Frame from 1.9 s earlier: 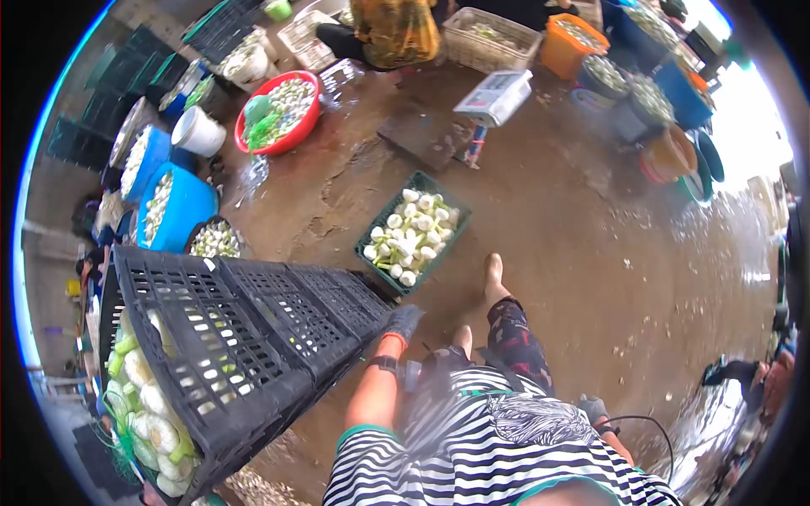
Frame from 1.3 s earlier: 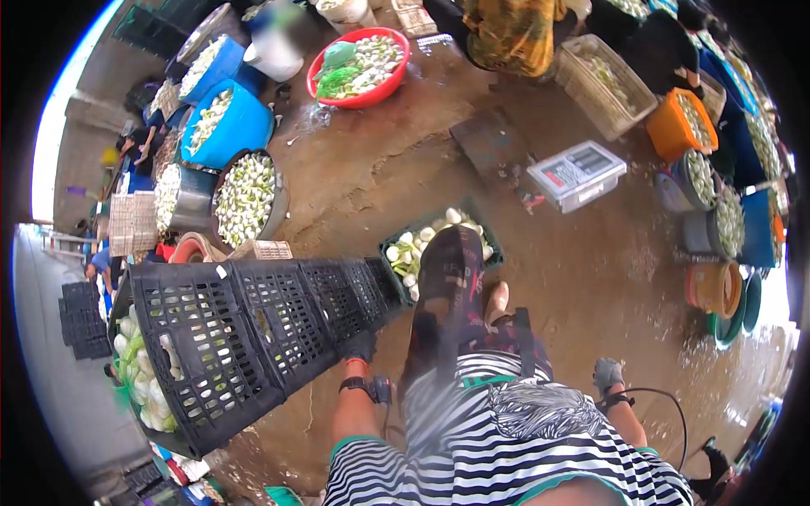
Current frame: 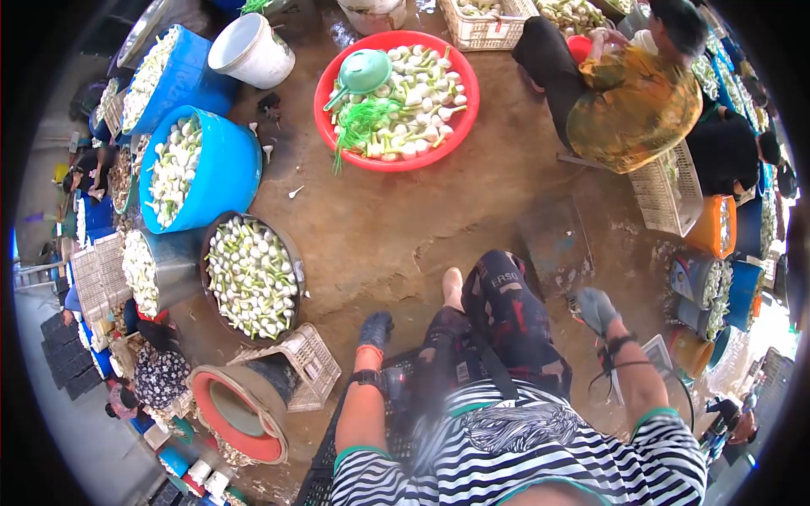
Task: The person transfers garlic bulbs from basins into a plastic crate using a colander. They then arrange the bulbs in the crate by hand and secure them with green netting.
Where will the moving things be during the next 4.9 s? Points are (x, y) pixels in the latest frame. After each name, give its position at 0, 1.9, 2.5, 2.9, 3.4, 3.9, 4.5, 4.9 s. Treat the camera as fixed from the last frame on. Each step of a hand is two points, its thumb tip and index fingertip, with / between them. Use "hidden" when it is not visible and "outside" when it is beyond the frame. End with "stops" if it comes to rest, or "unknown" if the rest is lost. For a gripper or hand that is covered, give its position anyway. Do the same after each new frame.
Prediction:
green plastic string: hidden hidden hidden hidden hidden (333, 169) (316, 192) (334, 270)
left hand: (385, 313)/(391, 316) (396, 198)/(403, 189) (371, 226)/(377, 207) (372, 290)/(377, 290) (337, 206)/(343, 207) (336, 167)/(339, 167) (303, 229)/(302, 226) (315, 300)/(319, 301)
right hand: (579, 300)/(579, 304) (395, 171)/(392, 172) (389, 191)/(389, 191) (355, 122)/(370, 122) (324, 156)/(319, 154) (325, 165)/(322, 163) (336, 151)/(334, 152) (315, 165)/(307, 167)

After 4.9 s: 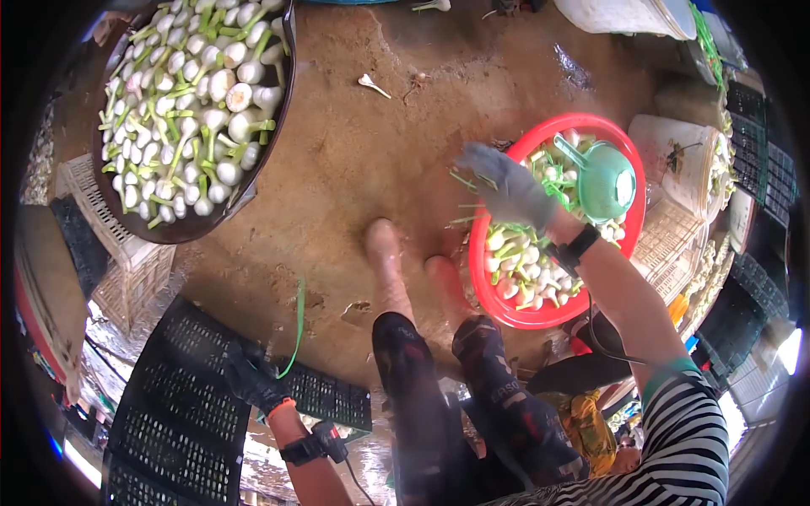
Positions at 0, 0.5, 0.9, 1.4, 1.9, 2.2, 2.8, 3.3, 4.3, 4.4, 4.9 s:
green plastic string: (299, 329) (322, 332) (312, 332) (298, 328) (326, 384) (366, 417) (318, 467) (286, 498) (259, 411) (262, 419) (297, 452)
left hand: (235, 346)/(239, 348) (287, 316)/(288, 320) (282, 321)/(286, 324) (285, 352)/(282, 344) (315, 397)/(304, 389) (357, 428)/(349, 423) (315, 480)/(311, 477) (287, 500)/(283, 494) (363, 441)/(367, 438) (361, 441)/(365, 436) (331, 452)/(329, 447)
right hand: (474, 193)/(463, 165) (356, 82)/(382, 65) (382, 127)/(380, 123) (402, 129)/(402, 132) (126, 176)/(128, 169) (332, 235)/(339, 225) unknown

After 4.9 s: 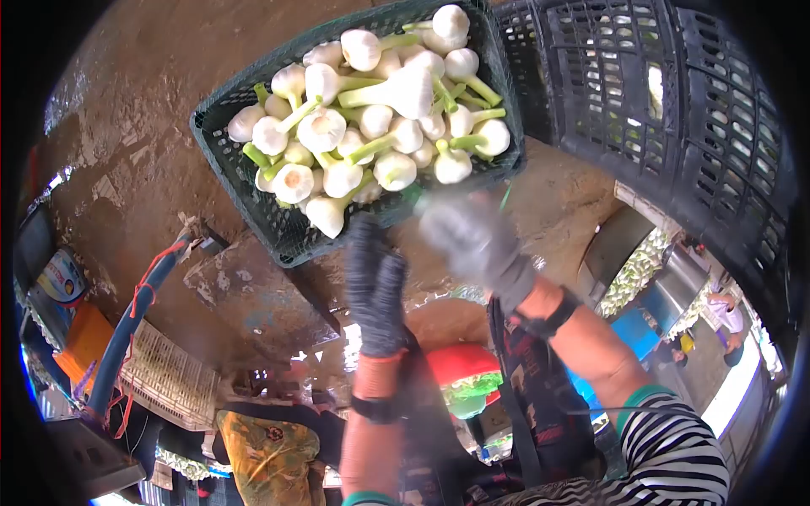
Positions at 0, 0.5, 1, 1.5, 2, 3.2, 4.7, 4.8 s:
green plastic string: (504, 200) (414, 257) (429, 255) (433, 252) (393, 225) (360, 222) (446, 315) (443, 327)
round white garlic bulb: hidden hidden (433, 45) (484, 49) (464, 51) (434, 54) (444, 116) (444, 116)
large garlic bulb with thick stem: (406, 92) (406, 92) (406, 92) (406, 92) (406, 92) (429, 92) (420, 147) (420, 147)
left hand: (376, 251)/(362, 223) (423, 257)/(434, 248) (445, 256)/(456, 247) (459, 250)/(468, 243) (446, 215)/(442, 196) (401, 118)/(399, 109) (509, 316)/(506, 305) (512, 321)/(508, 307)
right hand: (438, 226)/(438, 203) (439, 61)/(438, 58) (417, 58)/(430, 51) (489, 57)/(501, 51) (461, 67)/(486, 58) (454, 64)/(463, 57) (547, 366)/(519, 350) (565, 401)/(529, 388)

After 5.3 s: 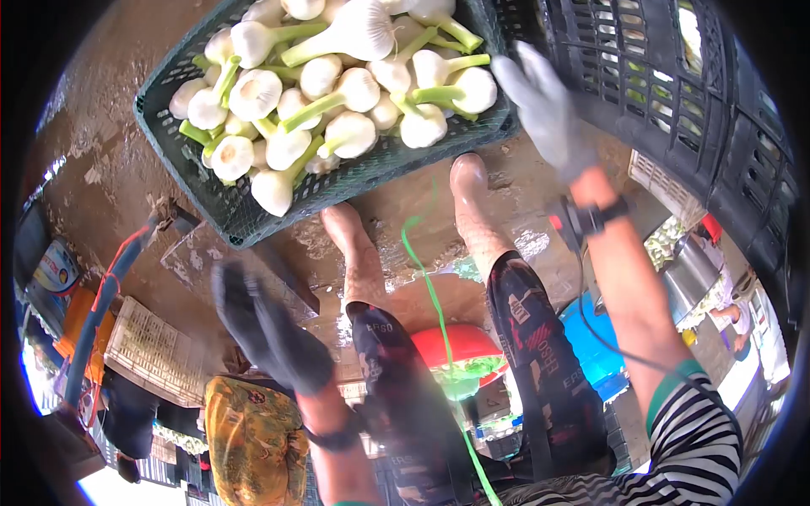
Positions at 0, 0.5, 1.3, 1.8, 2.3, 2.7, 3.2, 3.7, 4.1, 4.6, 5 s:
black plastic crate of garlic: (329, 101) (335, 121) (326, 132) (336, 138) (327, 128) (327, 128) (327, 128) (327, 128) (327, 128) (327, 128) (337, 114)
green mesh netting: (329, 101) (338, 120) (333, 132) (350, 141) (347, 142) (318, 139) (335, 125) (352, 131) (323, 129) (242, 148) (313, 122)
left hand: (258, 294)/(231, 266) (210, 223)/(204, 219) (209, 222)/(199, 222) (332, 257)/(320, 250) (489, 221)/(491, 200) (507, 239)/(505, 219) (475, 210)/(469, 198) (491, 203)/(480, 188) (472, 218)/(469, 193) (383, 326)/(398, 288) (226, 260)/(241, 240)
right hand: (502, 73)/(502, 54) (488, 144)/(471, 143) (488, 148)/(484, 131) (492, 161)/(482, 176) (496, 189)/(486, 200) (529, 145)/(515, 143) (505, 10)/(483, 17) (508, 24)/(489, 21) outside outside (106, 63)/(141, 42)

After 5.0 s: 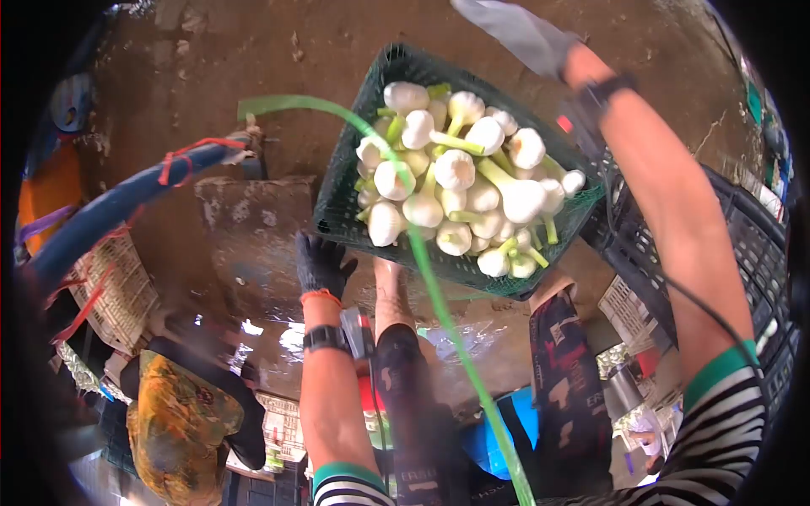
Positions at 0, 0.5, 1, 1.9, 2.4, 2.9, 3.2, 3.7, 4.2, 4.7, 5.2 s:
green mesh netting: (458, 177) (446, 176) (437, 177) (457, 179) (442, 192) (454, 203) (459, 190) (456, 193) (463, 197) (475, 191) (479, 189)
left hand: (308, 236)/(323, 225) (315, 217)/(328, 212) (281, 231)/(292, 234) (296, 162)/(296, 165) (324, 223)/(310, 209) (366, 235)/(316, 203) (360, 212)/(359, 195) (410, 207)/(405, 183) (407, 188)/(416, 177) (437, 247)/(450, 205) (438, 229)/(439, 219)
right hand: (460, 4)/(452, 12) (371, 35)/(403, 41) (355, 28)/(385, 39) (378, 79)/(376, 63) (415, 146)/(412, 132) (428, 118)/(435, 105) (470, 153)/(457, 131) (433, 239)/(431, 225) (530, 214)/(539, 180) (473, 224)/(466, 211) (507, 239)/(528, 184)

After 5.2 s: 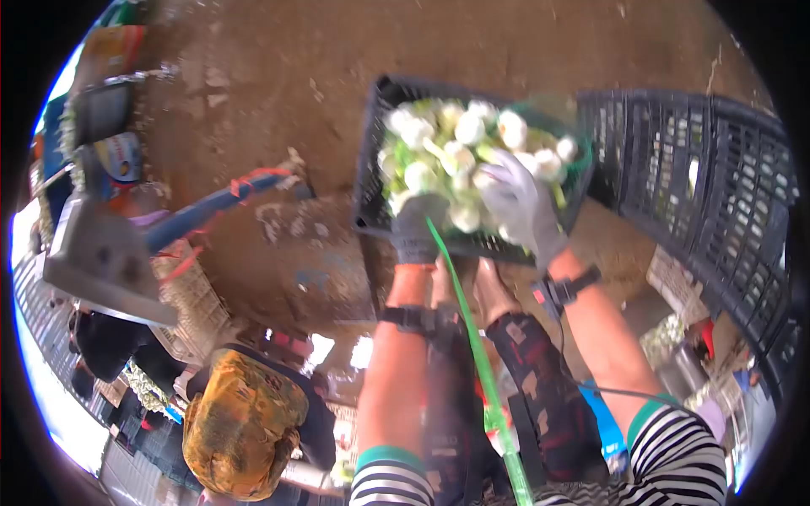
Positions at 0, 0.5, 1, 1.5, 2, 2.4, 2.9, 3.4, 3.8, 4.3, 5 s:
green mesh netting: (471, 171) (476, 172) (470, 168) (473, 170) (485, 174) (496, 183) (497, 194) (503, 203) (510, 232) (488, 193) (493, 210)
left hand: (440, 207)/(440, 200) (432, 241)/(400, 213) (457, 198)/(444, 143) (462, 187)/(477, 170) (464, 191)/(475, 170) (463, 189)/(480, 174) (464, 193)/(475, 172) (462, 191)/(477, 177) (463, 181)/(471, 168) (480, 172)/(488, 147) (489, 171)/(487, 170)
right hand: (487, 200)/(496, 154) (447, 195)/(440, 182) (452, 195)/(452, 186) (515, 202)/(520, 181) (574, 197)/(599, 166) (590, 198)/(615, 173) (585, 199)/(585, 195) (609, 186)/(600, 184) (637, 239)/(625, 240) (482, 179)/(485, 176) (518, 246)/(536, 165)

